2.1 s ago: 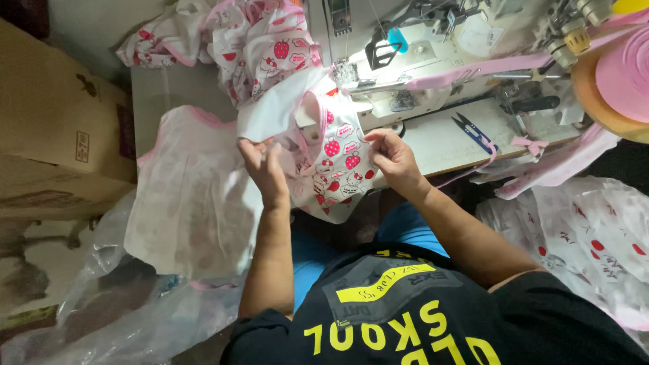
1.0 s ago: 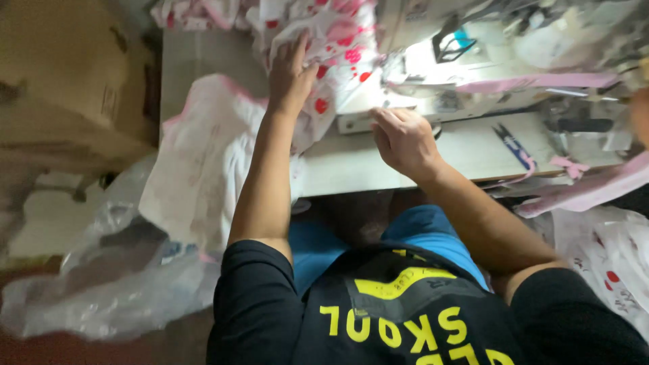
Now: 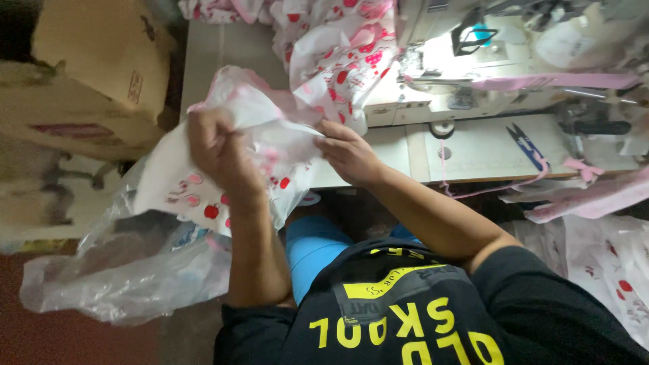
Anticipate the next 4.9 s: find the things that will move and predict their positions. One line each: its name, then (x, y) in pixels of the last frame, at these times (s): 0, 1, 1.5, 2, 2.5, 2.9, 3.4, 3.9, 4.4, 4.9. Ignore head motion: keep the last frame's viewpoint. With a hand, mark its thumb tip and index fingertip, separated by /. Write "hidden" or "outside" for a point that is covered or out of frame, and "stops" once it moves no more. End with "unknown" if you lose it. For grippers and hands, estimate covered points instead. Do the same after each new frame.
white printed baby vest with pink trim: (248, 162) (371, 133) (385, 131) (379, 116) (381, 113) (374, 101) (371, 75) (356, 79) (349, 67) (349, 67)
white printed baby vest with pink trim: hidden (262, 144) (262, 144) (262, 144) (262, 144) (262, 144) (262, 144) (262, 144) (257, 137) (241, 149)
left hand: (246, 130)/(234, 132) (367, 156)/(375, 134) (346, 140)/(339, 115) (346, 96)/(335, 77) (346, 86)/(342, 69) (357, 159)/(369, 133) (341, 83)/(359, 58) (303, 51)/(299, 33) (258, 79)/(261, 96) (276, 192)/(277, 184)
right hand: (325, 150)/(313, 137) (426, 129)/(426, 129) (430, 166)/(431, 169) (419, 165)/(419, 169) (415, 144)/(412, 143) (421, 146)/(423, 128) (420, 112)/(412, 103) (409, 150)/(406, 132) (393, 175)/(385, 161) (301, 166)/(286, 147)

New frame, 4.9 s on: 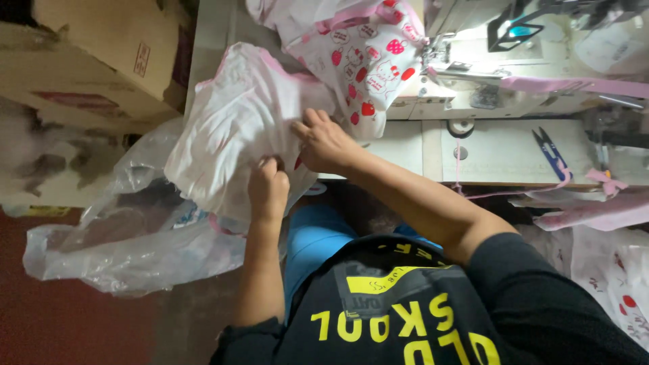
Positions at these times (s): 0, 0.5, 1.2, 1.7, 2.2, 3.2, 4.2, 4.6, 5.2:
white printed baby vest with pink trim: (243, 127) (306, 157) (415, 146) (411, 111) (413, 93) (405, 98) (373, 30) (386, 34) (386, 34)
white printed baby vest with pink trim: hidden (256, 131) (256, 131) (256, 131) (256, 131) (256, 131) (256, 131) (243, 128) (385, 153)
left hand: (278, 175)/(280, 166) (372, 95)/(373, 82) (429, 82)/(429, 60) (368, 103)/(367, 75) (375, 62)/(373, 34) (371, 144)/(394, 116) (284, 120)/(281, 125) (282, 168)/(281, 168) (400, 111)/(410, 91)
right hand: (306, 150)/(292, 128) (391, 154)/(387, 151) (453, 140)/(451, 142) (433, 161)/(435, 167) (422, 124)/(424, 121) (431, 148)/(431, 131) (357, 64)/(357, 60) (310, 143)/(303, 125) (418, 154)/(411, 148)

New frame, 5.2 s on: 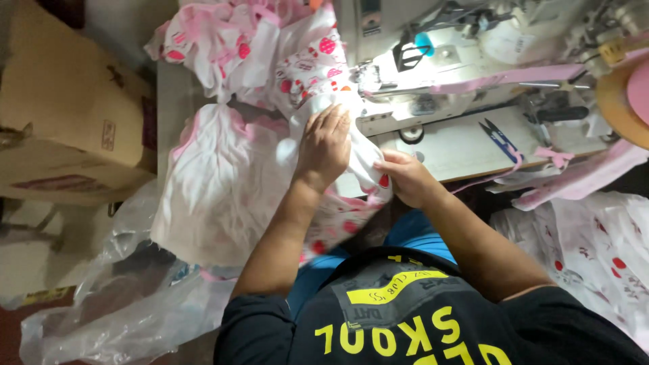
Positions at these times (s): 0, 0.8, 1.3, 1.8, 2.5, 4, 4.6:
white printed baby vest with pink trim: (340, 172) (351, 147) (340, 135) (341, 120) (310, 99) (306, 58) (306, 58)
white printed baby vest with pink trim: (223, 188) (223, 188) (223, 188) (223, 188) (223, 188) (317, 157) (330, 148)
left hand: (346, 132)/(350, 112) (319, 154)/(313, 148) (307, 77)/(303, 66) (330, 170)/(344, 141) (303, 94)/(299, 66) (361, 131)/(359, 114) (351, 145)/(352, 135)
right hand: (375, 166)/(368, 161) (400, 163)/(397, 167) (375, 149)/(377, 153) (389, 156)/(387, 134) (340, 118)/(336, 112) (395, 169)/(394, 174) (399, 157)/(399, 157)

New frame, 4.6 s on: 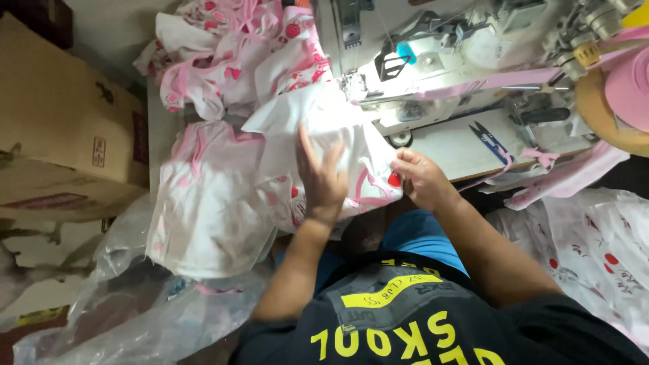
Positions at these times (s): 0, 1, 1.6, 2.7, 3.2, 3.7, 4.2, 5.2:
white printed baby vest with pink trim: (319, 157) (324, 140) (306, 99) (295, 137) stops
metal tweezers: hidden hidden hidden hidden (362, 249) (421, 226) (428, 248) hidden
left hand: (340, 153)/(341, 144) (334, 184)/(341, 156) (288, 103)/(301, 90) (237, 353)/(209, 352) (274, 354)/(262, 338) (329, 283)/(331, 259) (324, 270)/(326, 251) (263, 231)/(255, 227)
right hand: (388, 163)/(388, 163) (377, 166)/(376, 144) (358, 126)/(350, 118) (321, 280)/(309, 265) (300, 297)/(291, 292) (411, 264)/(405, 249) (424, 289)/(419, 275) (307, 193)/(306, 186)

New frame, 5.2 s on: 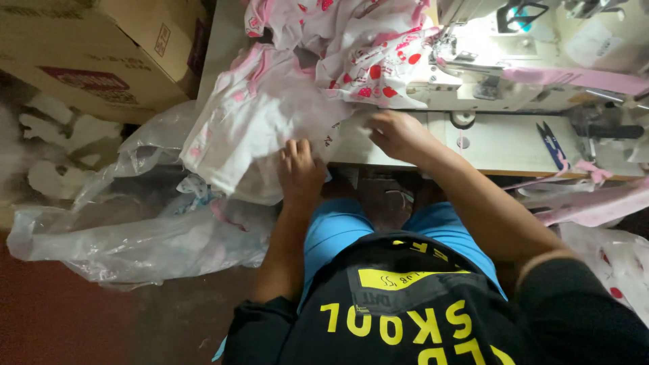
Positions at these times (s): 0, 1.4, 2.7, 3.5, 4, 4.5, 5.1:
white printed baby vest with pink trim: (259, 122) (384, 131) (405, 101) (417, 66) (404, 28) (406, 15) (406, 15)
white printed baby vest with pink trim: hidden (266, 114) (266, 114) (266, 114) (266, 114) (266, 111) (282, 120)
left hand: (313, 162)/(308, 155) (417, 95)/(426, 75) (385, 53)/(369, 29) (392, 77)/(405, 69) (377, 28)/(401, 8) (311, 159)/(313, 165) (312, 87)/(315, 89)
right hand: (369, 136)/(370, 129) (428, 140)/(423, 134) (439, 133)/(441, 137) (442, 104)/(438, 87) (416, 75)/(423, 77) (346, 87)/(340, 67) (373, 131)/(373, 127)

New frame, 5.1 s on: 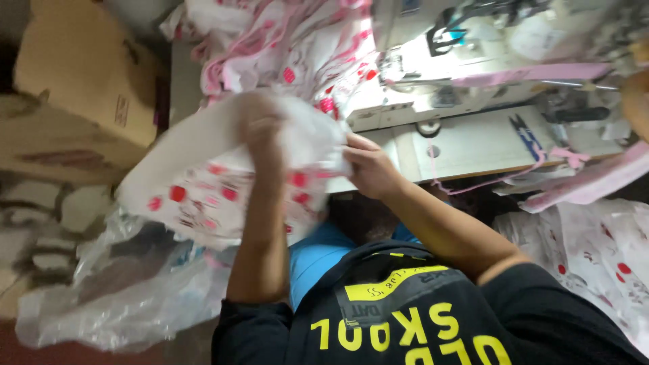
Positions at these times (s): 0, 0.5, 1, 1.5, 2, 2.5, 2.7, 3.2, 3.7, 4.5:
white printed baby vest with pink trim: (238, 172) (343, 143) (369, 137) (354, 127) (362, 128) (351, 116) (347, 110) (342, 118) (354, 120) (345, 91)
left hand: (269, 125)/(272, 127) (385, 98)/(382, 79) (335, 152)/(341, 130) (331, 149)/(322, 117) (339, 113)/(321, 93) (326, 85)/(307, 66) (350, 150)/(359, 117) (344, 170)/(357, 136) (345, 131)/(360, 118) (293, 66)/(310, 67)
right hand: (332, 162)/(331, 158) (409, 133)/(407, 137) (421, 105)/(411, 147) (393, 118)/(394, 125) (407, 151)/(409, 154) (391, 132)/(390, 132) (388, 154)/(388, 140) (382, 157)/(382, 130) (403, 140)/(400, 122) (402, 131)/(394, 113)

